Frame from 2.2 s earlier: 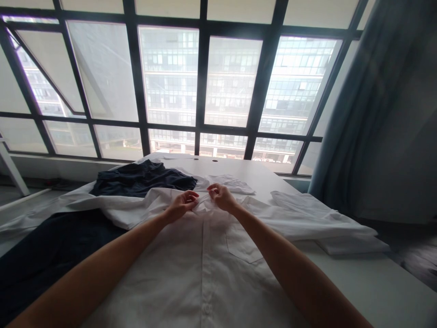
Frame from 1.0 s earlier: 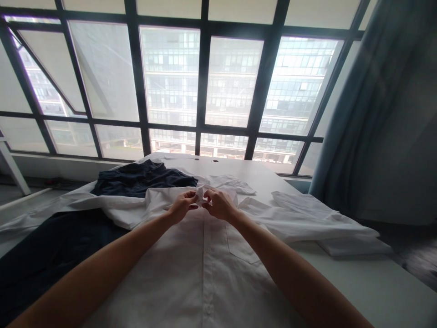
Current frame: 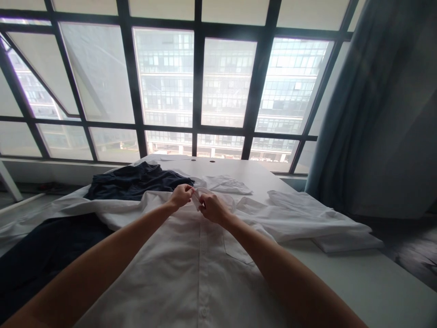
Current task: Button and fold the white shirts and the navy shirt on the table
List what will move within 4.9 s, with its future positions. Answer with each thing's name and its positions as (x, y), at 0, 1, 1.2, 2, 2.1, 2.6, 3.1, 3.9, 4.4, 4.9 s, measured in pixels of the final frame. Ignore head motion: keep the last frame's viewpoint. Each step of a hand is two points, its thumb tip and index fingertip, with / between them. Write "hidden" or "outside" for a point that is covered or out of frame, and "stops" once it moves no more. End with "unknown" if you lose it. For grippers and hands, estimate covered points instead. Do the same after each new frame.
left hand: (199, 189)/(195, 192) (194, 191)/(205, 190) (194, 189)/(199, 190) (194, 202)/(194, 198) (194, 200)/(193, 195) (202, 197)/(205, 192) (200, 193)/(198, 196) (209, 192)/(208, 192) (214, 196)/(216, 197) (224, 196)/(219, 197)
right hand: (201, 206)/(200, 205) (203, 204)/(204, 206) (204, 206)/(204, 206) (214, 197)/(216, 194) (220, 194)/(219, 188) (227, 189)/(225, 189) (226, 192)/(225, 191) (226, 195)/(226, 186) (229, 195)/(227, 183) (226, 187)/(225, 182)

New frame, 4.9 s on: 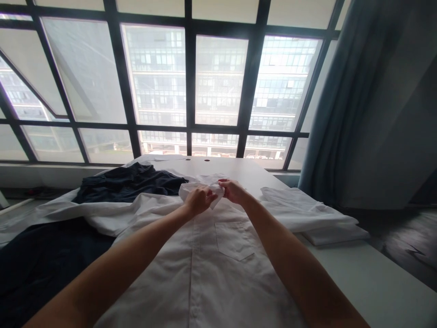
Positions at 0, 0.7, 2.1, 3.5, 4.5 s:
white long-sleeved shirt: (195, 244) (195, 244) (195, 244) (198, 243) (199, 221)
left hand: (216, 195)/(212, 196) (210, 205)/(214, 203) (210, 208)/(205, 209) (181, 209)/(180, 204) (169, 149)/(165, 145)
right hand: (218, 185)/(217, 181) (224, 196)/(214, 199) (221, 192)/(218, 195) (234, 204)/(235, 202) (243, 157)/(248, 149)

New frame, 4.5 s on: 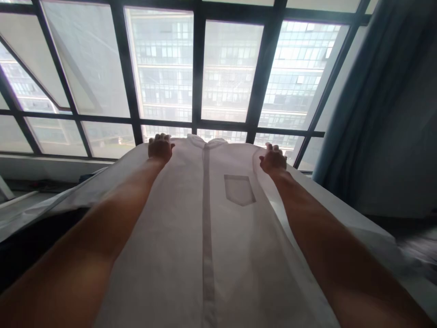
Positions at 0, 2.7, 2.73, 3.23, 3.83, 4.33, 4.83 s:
white long-sleeved shirt: (208, 232) (206, 270) (208, 281) (210, 291) (206, 261) (211, 238) (213, 240)
right hand: (261, 159)/(266, 149) (243, 238)/(241, 228) (242, 238)/(240, 229) (239, 312)/(226, 279) (250, 291)/(264, 294) (252, 287)/(250, 274) (256, 292)/(256, 280)

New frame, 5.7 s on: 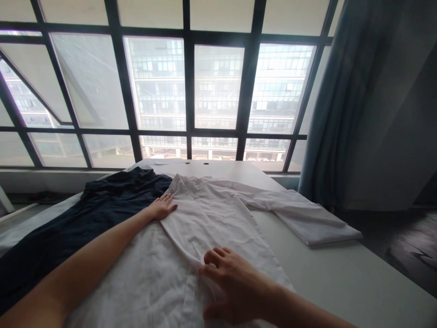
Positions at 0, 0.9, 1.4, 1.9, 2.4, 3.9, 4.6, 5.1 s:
white long-sleeved shirt: (195, 241) (195, 241) (195, 241) (195, 241) (195, 241) (196, 241) (187, 244) (185, 248)
left hand: (177, 204)/(174, 196) (177, 204)/(174, 197) (205, 218)/(206, 215) (200, 208)/(199, 199) (183, 199)/(181, 192) (181, 208)/(179, 201) (160, 191)/(174, 198) (161, 204)/(159, 204)
right hand: (208, 312)/(199, 277) outside/(192, 268) (198, 290)/(195, 248) (200, 319)/(189, 258) (194, 309)/(190, 263) (265, 195)/(270, 203) (204, 225)/(202, 211) (202, 232)/(200, 218)

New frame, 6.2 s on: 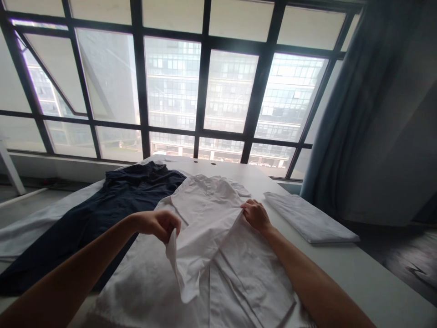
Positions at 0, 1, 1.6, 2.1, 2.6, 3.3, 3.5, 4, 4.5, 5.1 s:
white long-sleeved shirt: (203, 237) (206, 239) (222, 229) (223, 228) (217, 232) (217, 232) (217, 232) (211, 229) (210, 215) (211, 217)
left hand: (169, 244)/(173, 240) (201, 258)/(200, 239) (234, 183)/(231, 179) (233, 182)/(229, 180) (243, 196)/(241, 191) (223, 196)/(223, 188) (196, 192)/(193, 186) (194, 184)/(192, 186) (197, 159)/(191, 156) (183, 207)/(181, 200)
right hand: (245, 209)/(240, 208) (244, 218)/(246, 217) (260, 217)/(254, 217) (262, 215)/(258, 213) (252, 215)/(246, 207) (243, 221)/(245, 212) (243, 221)/(245, 212) (240, 198)/(241, 199) (239, 169)/(243, 167) (244, 212)/(247, 207)

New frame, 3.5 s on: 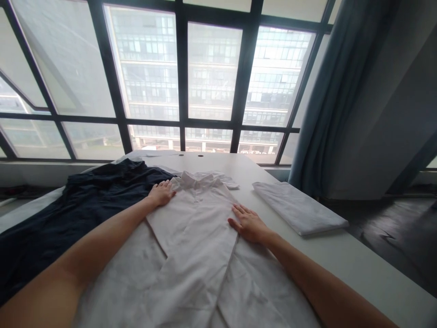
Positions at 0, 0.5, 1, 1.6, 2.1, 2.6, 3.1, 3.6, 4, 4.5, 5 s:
white long-sleeved shirt: (199, 233) (198, 228) (194, 214) (195, 217) (197, 218) (209, 217) (217, 218) (206, 220) (200, 219) stops
left hand: (177, 191)/(175, 183) (176, 182)/(174, 183) (176, 152)/(169, 150) (161, 211)/(160, 202) (144, 230)/(139, 228) unknown
right hand: (228, 219)/(231, 208) (226, 192)/(227, 193) (224, 160)/(229, 158) (231, 208)/(234, 201) (249, 214)/(255, 208) (252, 217)/(255, 218) (256, 214)/(250, 208) (224, 226)/(223, 223) (203, 255)/(200, 248) (214, 273)/(207, 228) (214, 279)/(207, 232)

